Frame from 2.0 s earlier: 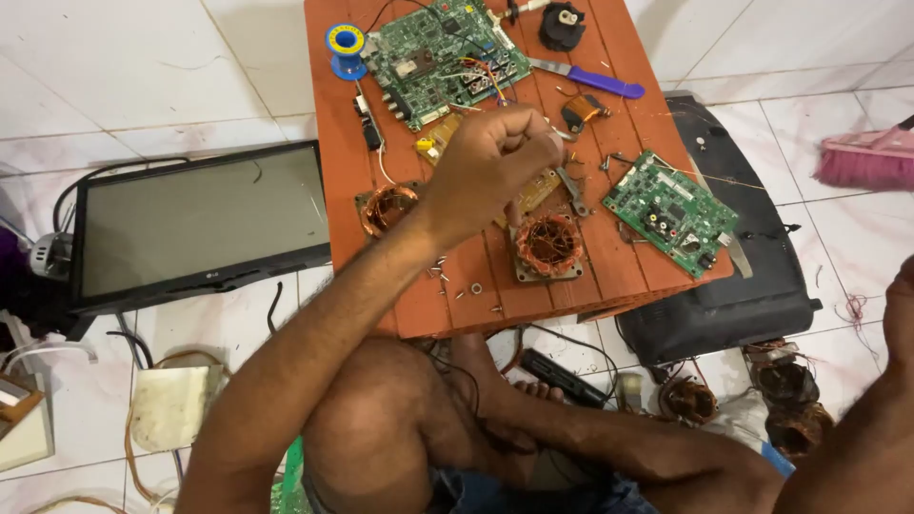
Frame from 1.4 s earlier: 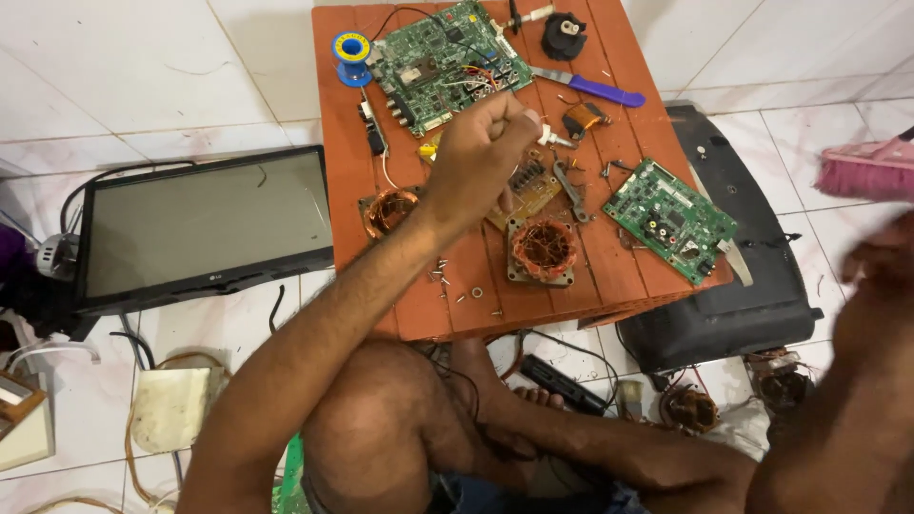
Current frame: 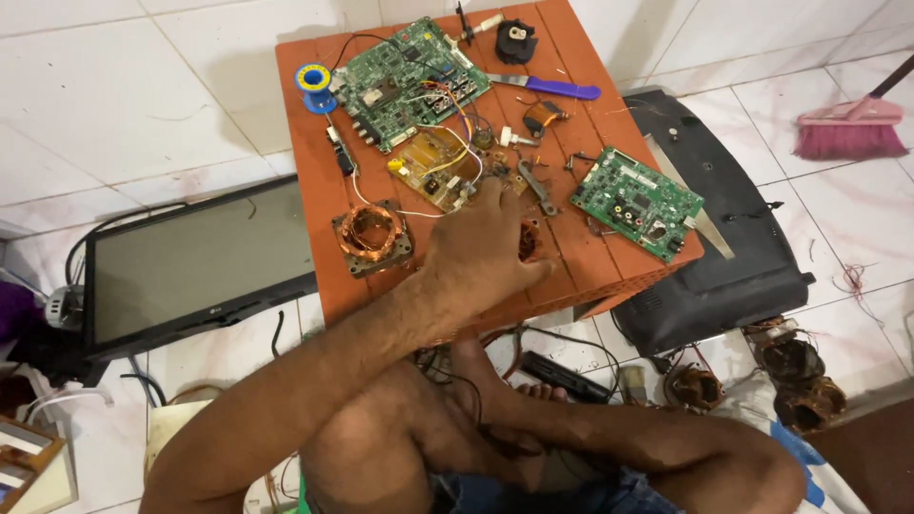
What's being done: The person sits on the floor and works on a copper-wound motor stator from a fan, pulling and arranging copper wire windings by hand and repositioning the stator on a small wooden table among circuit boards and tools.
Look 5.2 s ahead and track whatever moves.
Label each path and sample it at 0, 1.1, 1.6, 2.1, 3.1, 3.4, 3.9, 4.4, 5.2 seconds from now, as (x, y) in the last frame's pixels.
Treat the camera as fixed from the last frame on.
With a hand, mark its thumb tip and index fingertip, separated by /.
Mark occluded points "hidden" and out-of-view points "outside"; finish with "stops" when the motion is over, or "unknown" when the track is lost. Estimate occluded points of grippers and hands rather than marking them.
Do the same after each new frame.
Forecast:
copper-wound motor stator: (523, 240) (513, 205) (509, 189) (509, 190) (515, 197) stops
thin copper wire strand: hidden hidden hidden hidden (554, 191) (545, 186) (537, 180) (536, 187) (546, 203)
left hand: (545, 266)/(503, 213) (495, 209)/(557, 175) (500, 221)/(526, 153) (511, 203)/(515, 153) (510, 200)/(511, 192) (505, 197)/(511, 189) (503, 190)/(508, 189) (502, 193)/(505, 190) (498, 202)/(494, 189)

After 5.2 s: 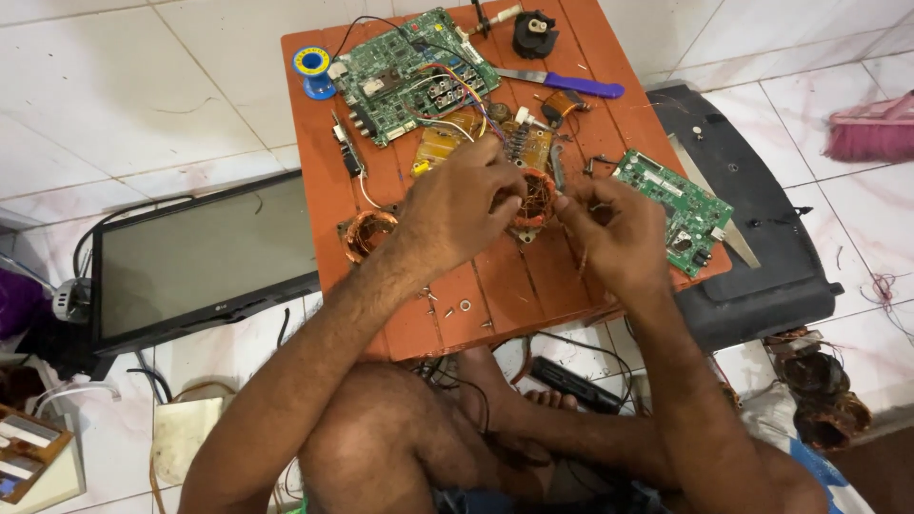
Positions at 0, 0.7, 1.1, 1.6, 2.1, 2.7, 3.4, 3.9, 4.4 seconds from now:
thin copper wire strand: (563, 207) (550, 227) (545, 220) (553, 214) (571, 213) (560, 217) (566, 221) (555, 238) (525, 258)
left hand: (512, 206)/(509, 192) (506, 200)/(515, 188) (508, 205)/(512, 192) (512, 206)/(508, 196) (516, 211)/(517, 199) (530, 192)/(513, 197) (530, 201)/(515, 204) stops
right hand: (558, 202)/(564, 210) (564, 209)/(565, 223) (562, 209)/(573, 228) (570, 203)/(577, 232) (585, 205)/(590, 241) (580, 216)/(583, 255) (581, 223)/(579, 260) (571, 230)/(561, 263) (546, 237)/(537, 265)

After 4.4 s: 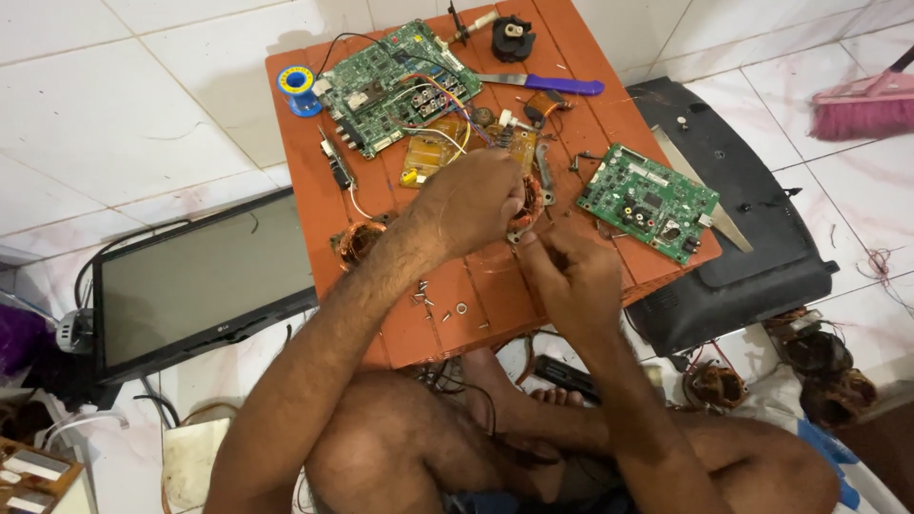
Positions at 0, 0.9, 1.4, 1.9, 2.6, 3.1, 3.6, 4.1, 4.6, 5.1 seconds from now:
copper-wound motor stator: (526, 204) (530, 201) (530, 203) (532, 209) (537, 210) (543, 213) (519, 207) (518, 203) (515, 202) (510, 202)
thin copper wire strand: (514, 257) (488, 288) (502, 273) (502, 270) (633, 237) (617, 269) (607, 290) (559, 294) (527, 305) (489, 309)
left hand: (514, 204)/(501, 204) (518, 203)/(505, 204) (519, 200)/(527, 188) (521, 198)/(515, 192) (610, 211)/(618, 196) (567, 215)/(603, 173) (518, 240)/(527, 174) (515, 230)/(525, 174) (511, 238)/(525, 169) (514, 239)/(522, 164)
right hand: (532, 235)/(526, 263) (521, 234)/(530, 258) (531, 227)/(534, 260) (533, 233)/(537, 259) (606, 252)/(616, 204) (784, 367)/(743, 365) (646, 341)/(632, 321) (622, 364)/(596, 349) (536, 400)/(515, 392) (483, 402)/(460, 398)

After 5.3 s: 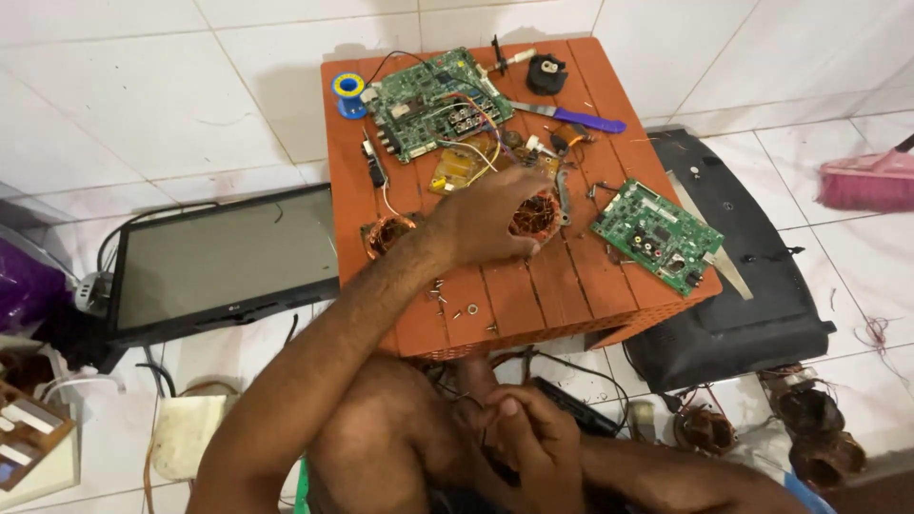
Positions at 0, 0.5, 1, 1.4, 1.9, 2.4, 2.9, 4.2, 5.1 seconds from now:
copper-wound motor stator: (534, 216) (532, 218) (539, 210) (532, 223) (527, 223) stops
thin copper wire strand: (508, 321) (540, 315) (571, 312) (581, 319) (549, 314) (527, 319) (540, 315) hidden (565, 247)
left hand: (528, 250)/(548, 182) (523, 244)/(546, 185) (538, 242)/(543, 171) (516, 253)/(550, 197) (513, 249)/(550, 191) (508, 251)/(543, 195) (523, 233)/(508, 223) (528, 218)/(520, 196) (535, 219)/(517, 220)
right hand: (507, 408)/(488, 402) (570, 398)/(552, 389) (629, 402)/(608, 389) (668, 410)/(643, 398) (611, 408)/(589, 399) (568, 402)/(545, 404) (576, 394)/(555, 388) (595, 274)/(586, 268) (575, 254)/(587, 274)

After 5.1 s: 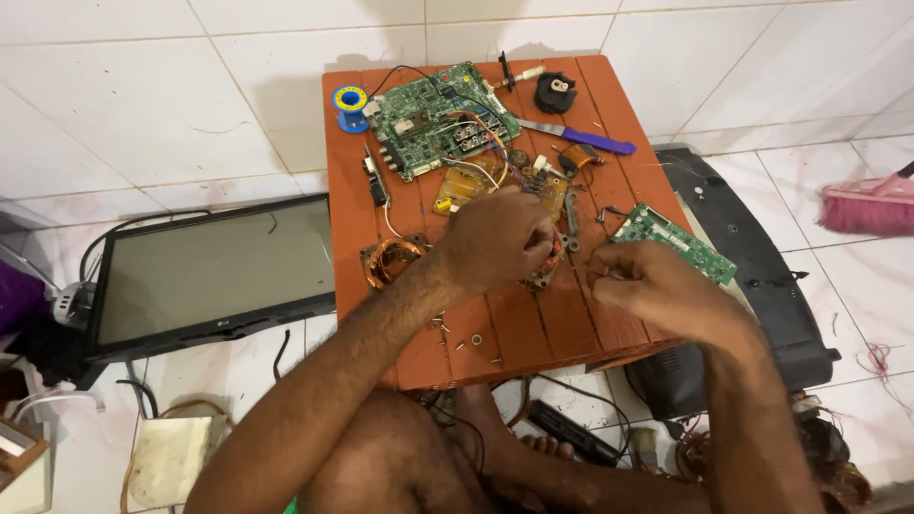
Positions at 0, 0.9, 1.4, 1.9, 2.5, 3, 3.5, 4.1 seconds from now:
copper-wound motor stator: (543, 257) (535, 259) (524, 258) stops
thin copper wire strand: (578, 274) (568, 258) (562, 240) (558, 221) (589, 128) (617, 101) (558, 154) (526, 177)
left hand: (548, 245)/(529, 245) (550, 245)/(530, 248) (549, 232)/(542, 210) (543, 211)/(543, 215) (556, 216)/(563, 178) (542, 173)/(545, 195) (505, 157)/(515, 159) (520, 171)/(524, 143)
right hand: (589, 282)/(600, 302) (596, 272)/(598, 289) (580, 265)/(573, 264) (571, 247)/(563, 231) (658, 42)/(645, 47) outside (620, 153)/(605, 149) (534, 208)/(529, 192)

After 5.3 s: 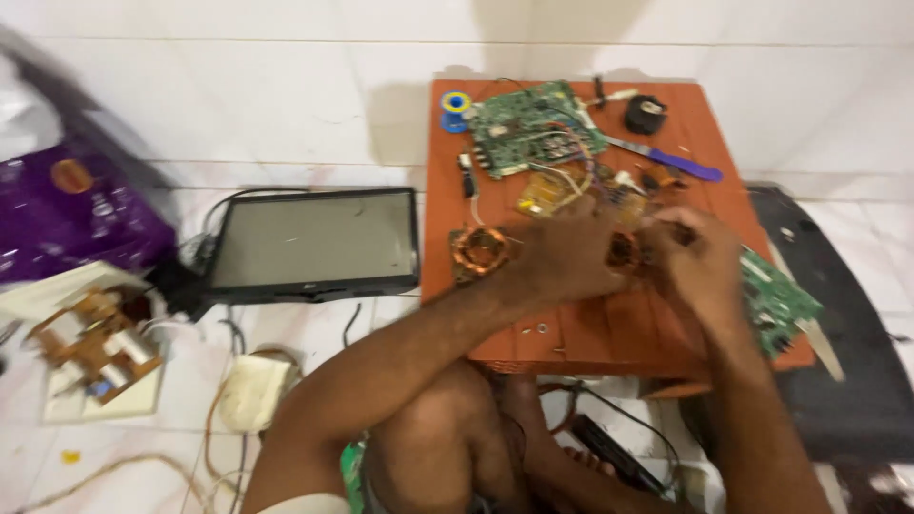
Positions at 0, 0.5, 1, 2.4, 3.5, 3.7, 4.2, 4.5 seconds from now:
copper-wound motor stator: (620, 253) (627, 256) (654, 266) (613, 260) stops
thin copper wire strand: hidden (660, 269) hidden (626, 336) hidden hidden hidden (650, 330)
left hand: (634, 279)/(610, 217) (624, 287)/(631, 239) (652, 293)/(664, 237) (592, 273)/(587, 260) (603, 283)/(600, 261) (615, 278)/(595, 258) (606, 267)/(592, 263) (603, 265)/(595, 262)
right hand: (648, 232)/(646, 228) (708, 248)/(697, 253) (728, 332)/(718, 326) (664, 404)/(645, 374) unknown

